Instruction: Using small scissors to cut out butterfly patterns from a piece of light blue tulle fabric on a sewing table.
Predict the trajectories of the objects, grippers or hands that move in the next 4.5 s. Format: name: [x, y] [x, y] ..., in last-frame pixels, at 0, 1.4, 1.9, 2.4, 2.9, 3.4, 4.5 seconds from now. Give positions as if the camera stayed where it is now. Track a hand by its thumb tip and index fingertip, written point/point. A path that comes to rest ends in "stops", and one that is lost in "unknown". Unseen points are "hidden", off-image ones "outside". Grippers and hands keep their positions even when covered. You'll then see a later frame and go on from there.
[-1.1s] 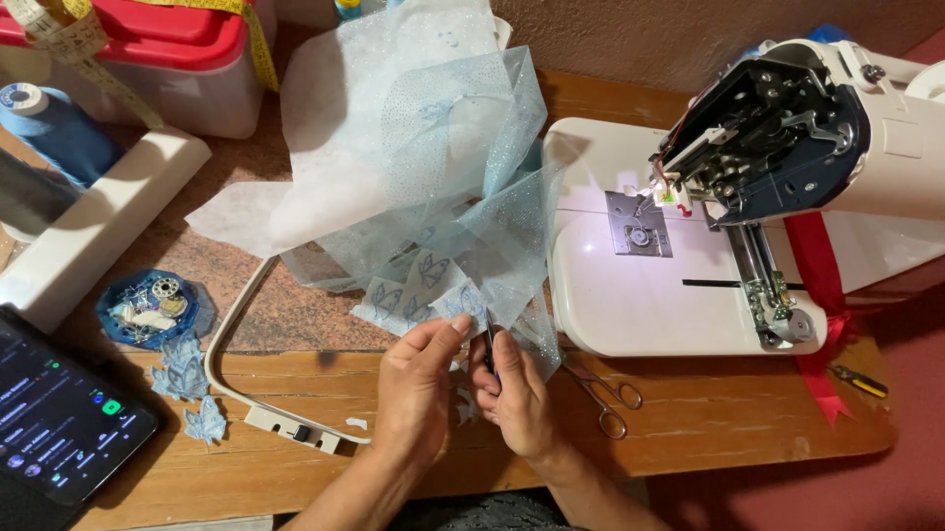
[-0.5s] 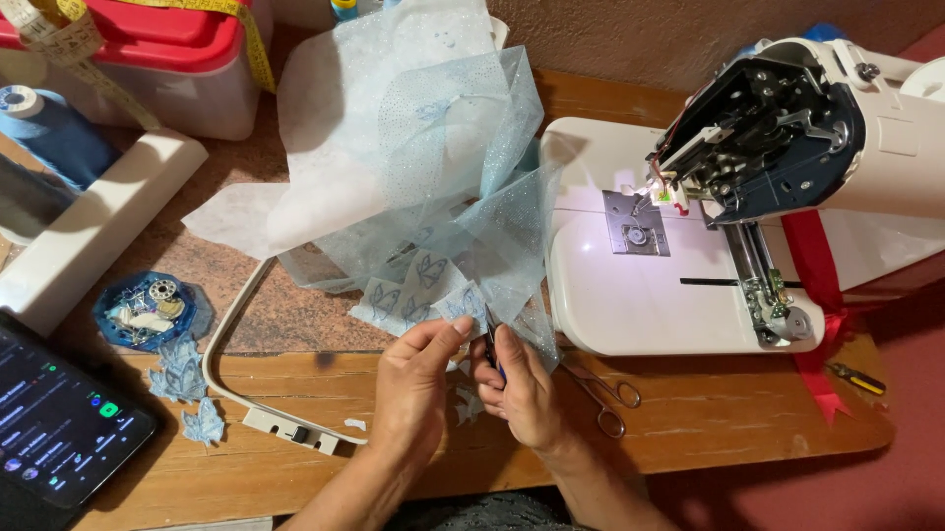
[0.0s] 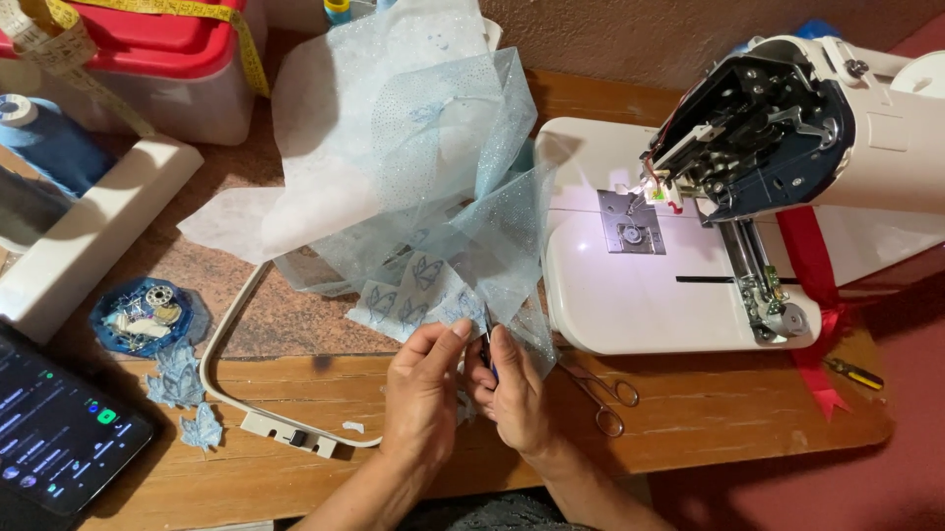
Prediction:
light blue butterfly-patterned tulle: [458, 305] [451, 316] [448, 323] [449, 323] [451, 321] stops
left hand: [466, 325]/[464, 336] [452, 332]/[431, 349] [447, 339]/[430, 346] [449, 341]/[432, 344] [450, 335]/[434, 344] [453, 339]/[433, 348] [458, 335]/[442, 347]

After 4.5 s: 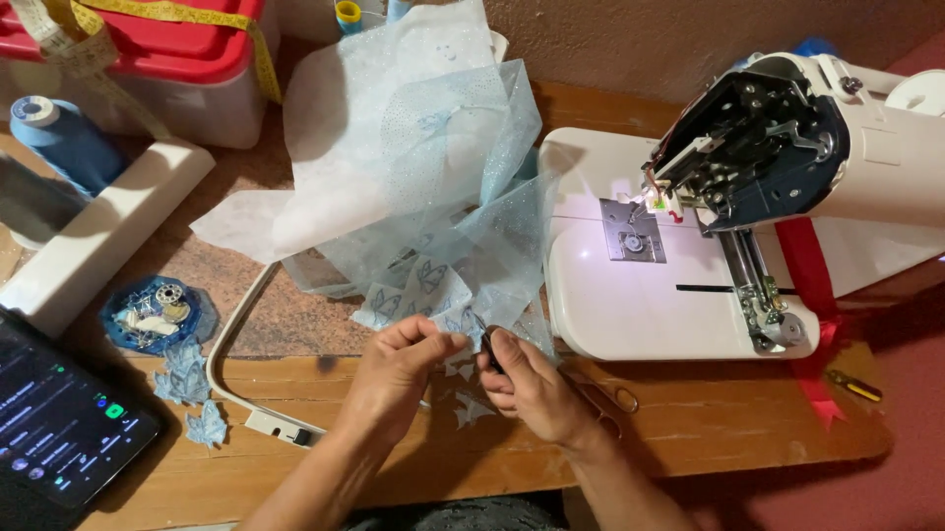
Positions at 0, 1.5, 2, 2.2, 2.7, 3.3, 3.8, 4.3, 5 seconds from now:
small dark-handled scissors: [489, 345] [491, 346] [484, 352] [482, 349] [480, 347] [482, 347] [483, 348] [481, 345] [469, 342]
light blue butterfly-patterned tulle: [458, 319] [462, 320] [451, 329] [452, 331] [453, 331] [456, 329] [459, 329] [455, 330] [440, 341]
left hand: [461, 336]/[445, 348] [468, 339]/[446, 353] [451, 344]/[428, 352] [452, 348]/[426, 357] [454, 347]/[424, 355] [454, 345]/[432, 353] [464, 344]/[441, 351] [460, 346]/[436, 353] [440, 356]/[424, 352]
right hand: [497, 333]/[484, 369] [501, 330]/[486, 370] [494, 335]/[478, 375] [489, 335]/[476, 372] [489, 332]/[475, 373] [487, 332]/[484, 366] [488, 330]/[488, 368] [487, 328]/[485, 365] [476, 334]/[469, 370]

